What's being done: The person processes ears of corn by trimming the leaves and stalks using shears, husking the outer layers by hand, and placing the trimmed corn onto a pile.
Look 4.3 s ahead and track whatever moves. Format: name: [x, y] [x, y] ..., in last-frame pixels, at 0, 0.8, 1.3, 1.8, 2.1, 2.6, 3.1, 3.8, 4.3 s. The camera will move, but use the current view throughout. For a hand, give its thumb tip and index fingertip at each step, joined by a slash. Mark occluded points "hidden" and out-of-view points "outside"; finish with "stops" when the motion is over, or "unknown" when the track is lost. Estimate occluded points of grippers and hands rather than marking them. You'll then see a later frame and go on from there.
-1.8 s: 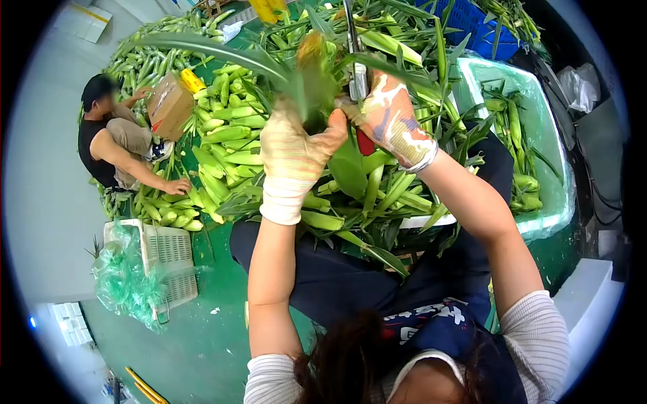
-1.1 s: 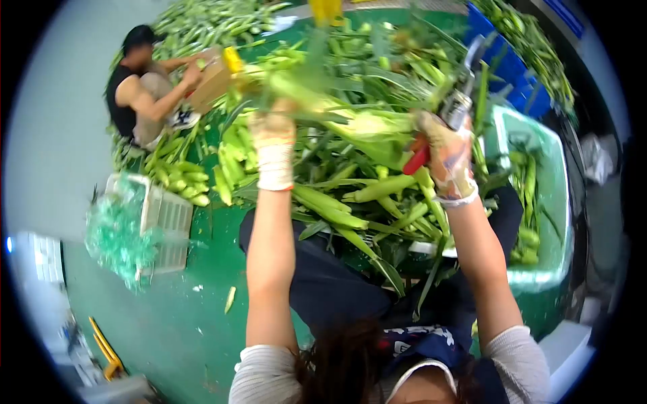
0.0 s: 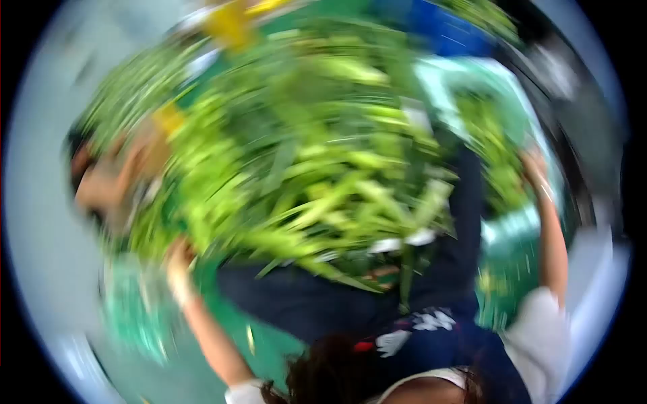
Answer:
red-handled pruning shears: hidden [507, 166] [500, 185] [484, 118] [321, 98] [298, 184] [287, 188] [308, 168] [327, 172]
ear of corn: hidden [529, 182] [490, 188] [448, 122] [291, 164] [197, 158] [216, 155] [252, 158] [270, 183]
left hand: [182, 243]/[188, 240] [288, 154]/[289, 150] [284, 179]/[285, 173] [410, 136]/[404, 111] [261, 133]/[267, 128] [154, 178]/[163, 171] [186, 171]/[192, 158] [221, 129]/[227, 126] [288, 181]/[277, 156]
right hand: [517, 152]/[523, 145] [514, 177]/[517, 167] [500, 195]/[505, 193] [467, 133]/[456, 115] [297, 120]/[303, 110] [290, 199]/[300, 168] [281, 191]/[287, 156] [284, 195]/[299, 161] [319, 209]/[311, 169]

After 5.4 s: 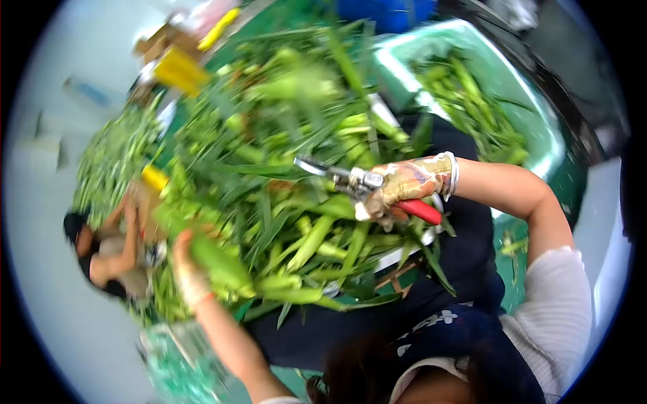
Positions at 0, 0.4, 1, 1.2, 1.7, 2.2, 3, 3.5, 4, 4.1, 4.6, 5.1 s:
red-handled pruning shears: [364, 182] [505, 119] [488, 77] [437, 53] [299, 225] [296, 228] [304, 239] [295, 209] [322, 204] [303, 219] [451, 205] [496, 155]
ear of corn: [212, 258] [182, 238] hidden hidden hidden hidden hidden hidden hidden hidden hidden hidden
ear of corn: hidden hidden [460, 65] [359, 44] [206, 221] [221, 228] [256, 229] [253, 258] [253, 273] [254, 270] [180, 238] hidden
left hand: [184, 238]/[192, 225] [160, 238]/[159, 238] [216, 161]/[219, 153] [348, 112]/[307, 59] [221, 226]/[187, 209] [234, 222]/[214, 205] [240, 214]/[240, 202] [263, 240]/[245, 216] [251, 273]/[270, 242] [241, 265]/[272, 241] [154, 239]/[153, 237] [194, 189]/[190, 180]
right hand: [369, 218]/[374, 215] [497, 120]/[506, 122] [473, 89]/[480, 63] [408, 104]/[410, 36] [297, 252]/[295, 198] [277, 244]/[287, 241] [303, 267]/[297, 217] [299, 245]/[292, 220] [329, 228]/[331, 227] [307, 256]/[301, 254] [453, 217]/[435, 227] [508, 164]/[502, 150]

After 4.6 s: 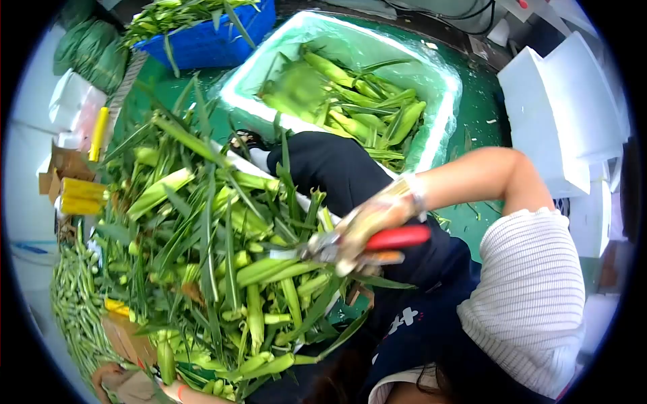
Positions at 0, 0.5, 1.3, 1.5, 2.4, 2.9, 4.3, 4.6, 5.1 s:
red-handled pruning shears: [344, 245] [391, 126] [184, 324] [213, 326] [216, 348] [246, 333] [247, 355] [223, 346] [235, 339]
ear of corn: hidden hidden [194, 354] [166, 359] [174, 349] [200, 354] [190, 377] [205, 364] [206, 356]
left hand: [148, 372]/[146, 369] [139, 333]/[133, 324] [161, 375]/[154, 360] [164, 391]/[160, 378] [169, 391]/[170, 377] [171, 361]/[164, 355] [181, 371]/[178, 364] [203, 358]/[191, 350] [211, 349]/[185, 338]
right hand: [347, 263]/[340, 272] [407, 127]/[394, 118] [189, 341]/[193, 331] [198, 336]/[200, 329] [226, 363]/[219, 348] [249, 345]/[205, 328] [266, 368]/[221, 342] [245, 366]/[206, 330] [259, 363]/[232, 328]

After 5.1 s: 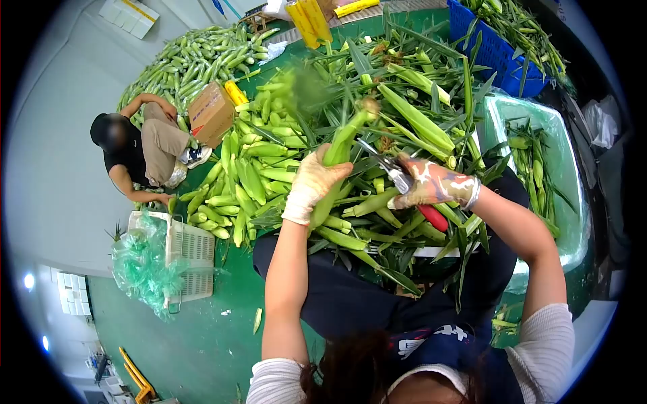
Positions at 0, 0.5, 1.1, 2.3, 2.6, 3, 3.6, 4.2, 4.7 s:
red-handled pruning shears: [401, 182] [423, 190] [535, 145] [559, 178] [477, 176] [395, 197] [394, 189] [425, 151] [380, 177]
ear of corn: [332, 170] [332, 185] [245, 153] hidden hidden hidden hidden hidden hidden
ear of corn: hidden hidden hidden [521, 144] [400, 134] [281, 136] [309, 145] [317, 152] [338, 152]
left hand: [354, 170]/[334, 146] [353, 186]/[352, 166] [220, 144]/[230, 142] [440, 137]/[436, 139] [373, 97]/[379, 103] [230, 133]/[239, 134] [246, 126]/[264, 123] [260, 127]/[270, 120] [308, 108]/[318, 105]
right hand: [394, 210]/[402, 178] [415, 212]/[412, 198] [523, 152]/[515, 153] [551, 175]/[560, 158] [459, 174]/[467, 151] [375, 217]/[390, 187] [384, 202]/[392, 207] [409, 174]/[415, 163] [360, 195]/[377, 167]

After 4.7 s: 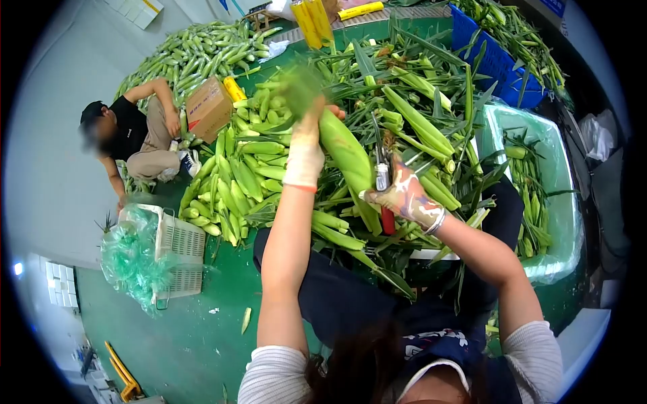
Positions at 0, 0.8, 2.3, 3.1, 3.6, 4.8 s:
red-handled pruning shears: [382, 177] [349, 123] [408, 153] [541, 180] [511, 164] [563, 141]
ear of corn: [342, 149] [321, 133] [318, 179] [234, 144] hidden hidden
ear of corn: hidden hidden hidden hidden [505, 154] [544, 131]
left hand: [315, 103]/[323, 102] [322, 122]/[309, 116] [336, 171]/[344, 163] [216, 128]/[220, 131] [226, 97]/[229, 100] [405, 115]/[403, 116]
right hand: [362, 194]/[380, 166] [338, 133]/[351, 120] [401, 182]/[401, 172] [532, 171]/[535, 174] [505, 164]/[513, 165] [552, 145]/[544, 137]

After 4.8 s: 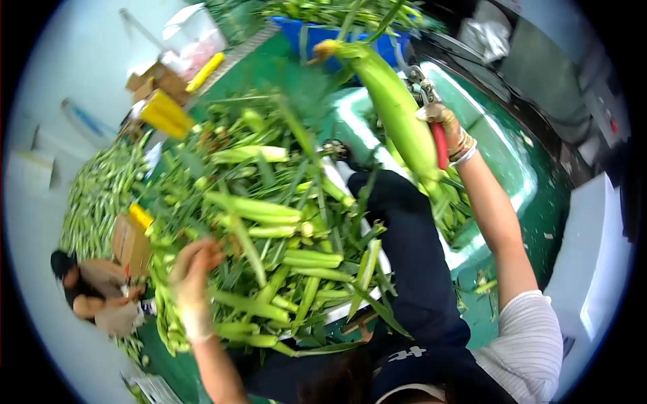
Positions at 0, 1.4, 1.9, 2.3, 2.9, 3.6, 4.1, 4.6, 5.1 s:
red-handled pruning shears: [430, 101] [249, 263] [213, 303] [229, 291] [411, 139] [351, 153] [257, 299] [237, 307] [245, 286]
ear of corn: [396, 109] [205, 312] [171, 280] [212, 311] [159, 278] hidden hidden hidden hidden
ear of corn: hidden hidden hidden hidden [392, 139] [295, 175] [179, 264] [182, 263] [191, 266]
left hand: [201, 253]/[208, 244] [206, 295]/[207, 286] [175, 283]/[179, 272] [183, 296]/[215, 280] [133, 273]/[131, 281] [221, 205]/[233, 193] [142, 303]/[146, 291] [147, 300]/[149, 287] [148, 304]/[155, 290]
right hand: [415, 121]/[402, 114] [244, 290]/[247, 269] [218, 319]/[212, 284] [222, 318]/[222, 294] [400, 145]/[413, 144] [345, 191]/[329, 155] [250, 322]/[258, 278] [231, 329]/[238, 291] [247, 305]/[254, 287]

